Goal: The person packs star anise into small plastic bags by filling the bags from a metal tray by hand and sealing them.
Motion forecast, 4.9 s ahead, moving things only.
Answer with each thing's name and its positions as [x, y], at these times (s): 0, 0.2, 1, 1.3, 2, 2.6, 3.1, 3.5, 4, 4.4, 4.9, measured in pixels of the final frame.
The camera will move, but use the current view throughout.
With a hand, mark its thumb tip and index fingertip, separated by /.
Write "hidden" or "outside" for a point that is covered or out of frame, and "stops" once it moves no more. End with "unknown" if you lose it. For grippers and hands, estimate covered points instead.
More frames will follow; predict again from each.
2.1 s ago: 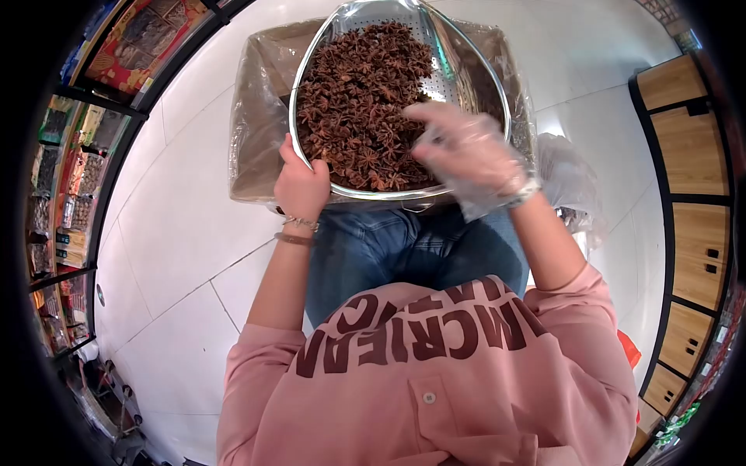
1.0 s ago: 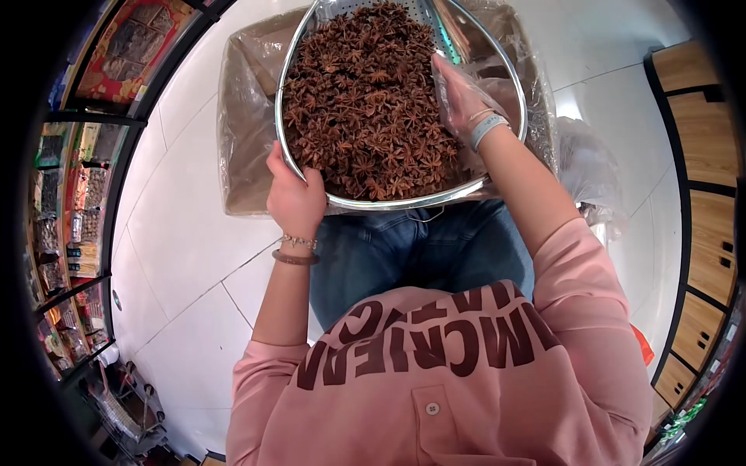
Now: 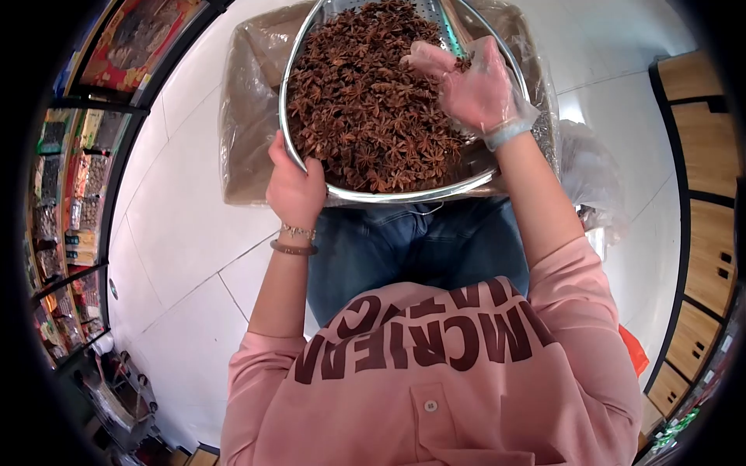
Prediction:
metal tray of star anise: [399, 93] [395, 97] [413, 84] stops
small labeled zip bag of star anise: hidden hidden [283, 205] [284, 203] [209, 262] [311, 137] [388, 112] [397, 107] [382, 115] [311, 131] [319, 154]
left hand: [309, 158]/[279, 133] [302, 153]/[282, 136] [302, 209]/[251, 194] [306, 205]/[260, 187] [225, 254]/[160, 245] [346, 170]/[247, 31] [418, 136]/outside [430, 129]/outside [429, 116]/[288, 5] [357, 118]/[186, 46] [380, 164]/[202, 56]
right hand: [481, 38]/[429, 42] [440, 113]/[428, 80] [506, 137]/[510, 127] [418, 161]/[419, 106] [426, 101]/[434, 77] [501, 54]/[495, 55] [425, 32]/[433, 15] outside outside [480, 42]/[467, 45] [413, 158]/[422, 104]

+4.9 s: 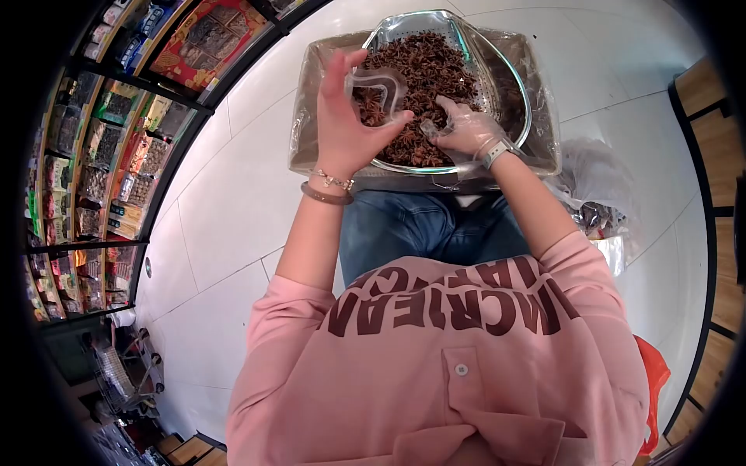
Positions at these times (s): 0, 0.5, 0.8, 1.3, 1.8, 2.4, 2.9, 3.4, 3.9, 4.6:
small labeled zip bag of star anise: [377, 98] [377, 99] [413, 101] [420, 97] [428, 102] [418, 93] [413, 102] [402, 182] [433, 153] [431, 166]
left hand: [406, 115]/[340, 48] [397, 119]/[365, 43] [427, 113]/[402, 39] [436, 106]/[384, 36] [453, 112]/[387, 34] [449, 106]/[379, 33] [458, 121]/[366, 36] [383, 189]/[423, 43] [381, 91]/[432, 85] [395, 88]/[422, 117]
right hand: [435, 141]/[442, 107] [449, 100]/[451, 94] [438, 43]/[430, 39] [440, 43]/[425, 56] [455, 14]/[426, 7] [416, 118]/[410, 84] [428, 138]/[426, 94] [444, 121]/[431, 110] [449, 89]/[445, 78] [418, 116]/[425, 121]

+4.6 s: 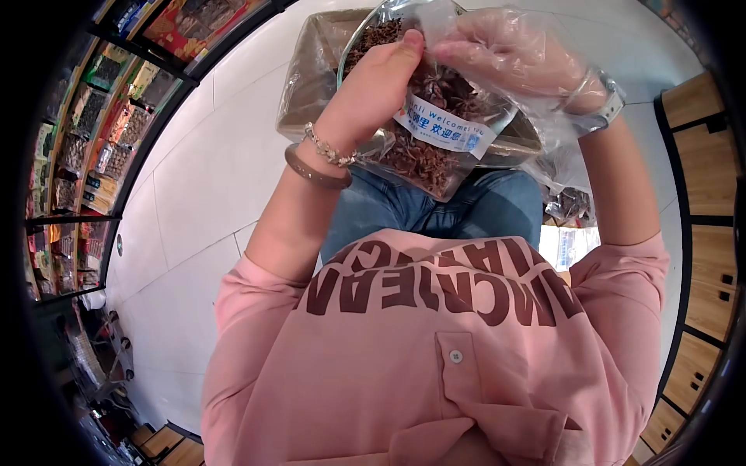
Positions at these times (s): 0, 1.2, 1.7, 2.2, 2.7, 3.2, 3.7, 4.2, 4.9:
small labeled zip bag of star anise: [443, 116] [613, 111] [638, 98] [556, 89] [463, 115] [450, 128] [475, 130] [501, 146] [494, 155]
left hand: [416, 33]/[434, 72] [305, 76]/[328, 71] [295, 104]/[309, 92] [352, 113]/[363, 102] [400, 119]/[437, 111] [429, 140]/[432, 116] [439, 166]/[445, 159] [462, 188]/[440, 151] [457, 190]/[446, 157]
right hand: [441, 57]/[443, 68] [619, 73]/[620, 77] [619, 87]/[620, 88] [573, 72]/[571, 85] [539, 95]/[522, 65] [493, 99]/[486, 88] [533, 62]/[508, 45] [568, 91]/[537, 68] [547, 90]/[524, 86]

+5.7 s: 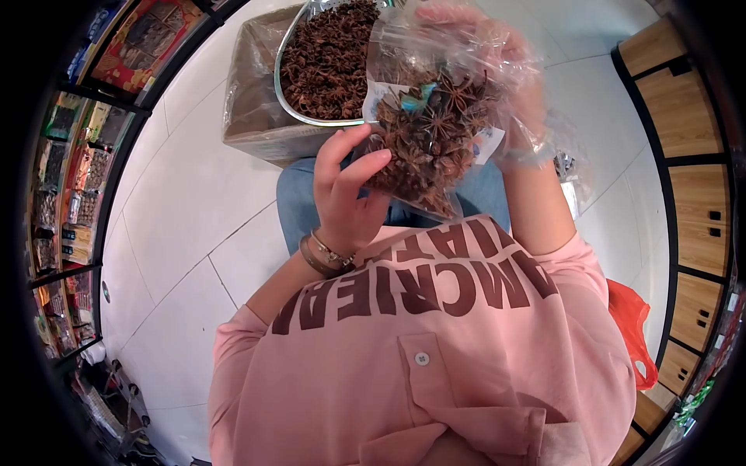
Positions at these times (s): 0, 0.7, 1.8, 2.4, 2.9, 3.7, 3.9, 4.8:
small labeled zip bag of star anise: [431, 119] [380, 123] [366, 162] [335, 152] [344, 155] [351, 163] [355, 174] [339, 168]
left hand: [390, 171]/[384, 151] [388, 189]/[396, 166] [314, 143]/[339, 130] [296, 160]/[310, 133] [338, 168]/[321, 141] [349, 169]/[327, 145] [347, 183]/[329, 167] [349, 190]/[322, 187]
right hand: [446, 46]/[454, 51] [437, 94]/[421, 36] [427, 129]/[422, 129] [387, 135]/[378, 130] [380, 159]/[376, 160] [376, 165]/[373, 166] [379, 170]/[375, 171] [381, 91]/[391, 93]

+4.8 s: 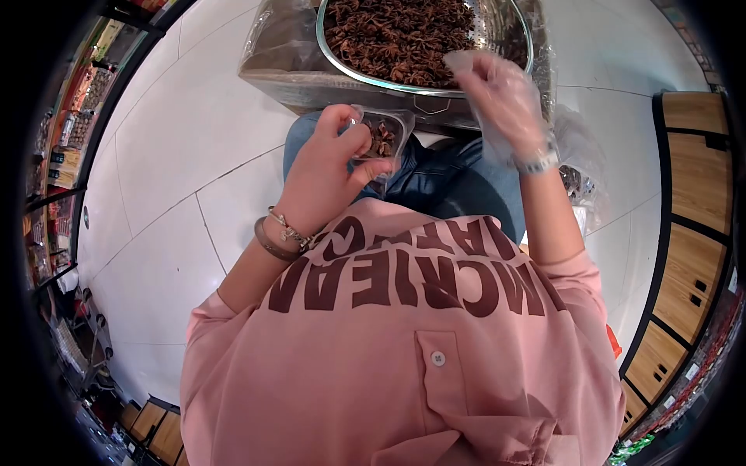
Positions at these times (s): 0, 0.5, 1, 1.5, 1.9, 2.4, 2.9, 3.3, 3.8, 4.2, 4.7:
small labeled zip bag of star anise: [382, 140] [389, 148] [394, 141] [398, 141] [402, 86] [416, 149] [436, 168] [459, 177] [561, 198] [556, 176] hidden
left hand: [388, 168]/[356, 156] [393, 184]/[363, 158] [400, 169]/[382, 132] [399, 147]/[387, 131] [400, 106]/[381, 100] [421, 128]/[415, 98] [441, 137]/[425, 131] [432, 147]/[421, 140] [381, 148]/[373, 147] [411, 179]/[409, 174] [426, 188]/[426, 181]
right hand: [457, 67]/[462, 71] [443, 67]/[451, 62] [419, 108]/[426, 102] [430, 156]/[428, 146] [456, 117]/[466, 41] [438, 122]/[430, 122] [452, 132]/[442, 136] [506, 157]/[492, 154] [595, 218]/[586, 211] [580, 204]/[576, 197] [526, 225]/[553, 217]

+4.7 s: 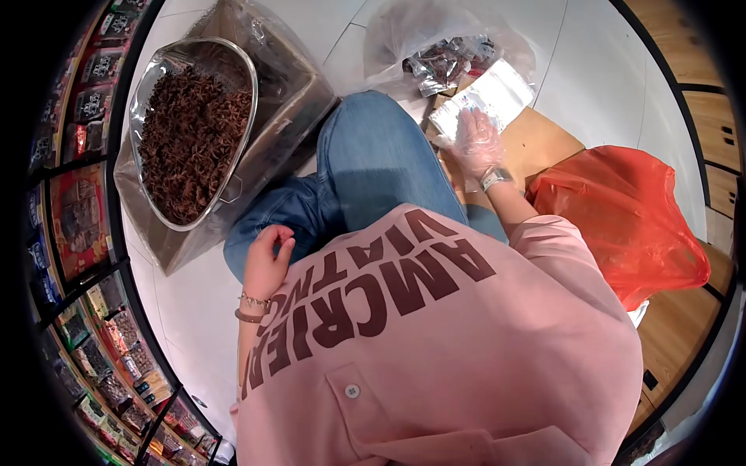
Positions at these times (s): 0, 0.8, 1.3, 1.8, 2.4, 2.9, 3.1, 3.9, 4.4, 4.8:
empty clear labeled zip bag: [476, 110] [386, 125] [266, 215] [292, 255] [323, 286] [316, 255] [314, 267] [317, 264] [310, 253] [280, 263]
empty clear labeled zip bag: hidden [387, 129] [265, 217] [284, 245] [324, 286] [461, 138] [497, 121] [542, 97] [483, 132] hidden
left hand: [291, 241]/[288, 235] [296, 250]/[297, 241] [287, 253]/[287, 217] [300, 289]/[313, 255] [318, 295]/[344, 270] [311, 270]/[321, 274] [310, 268]/[315, 279] [319, 265]/[319, 269] [326, 256]/[325, 265] [345, 269]/[339, 263]
right hand: [448, 144]/[467, 108] [429, 148]/[426, 149] [306, 244]/[304, 246] [316, 297]/[340, 295] [355, 339]/[378, 328] [502, 146]/[519, 163] [506, 117]/[513, 124] [533, 108]/[536, 113] [415, 148]/[429, 141] [323, 289]/[327, 273]

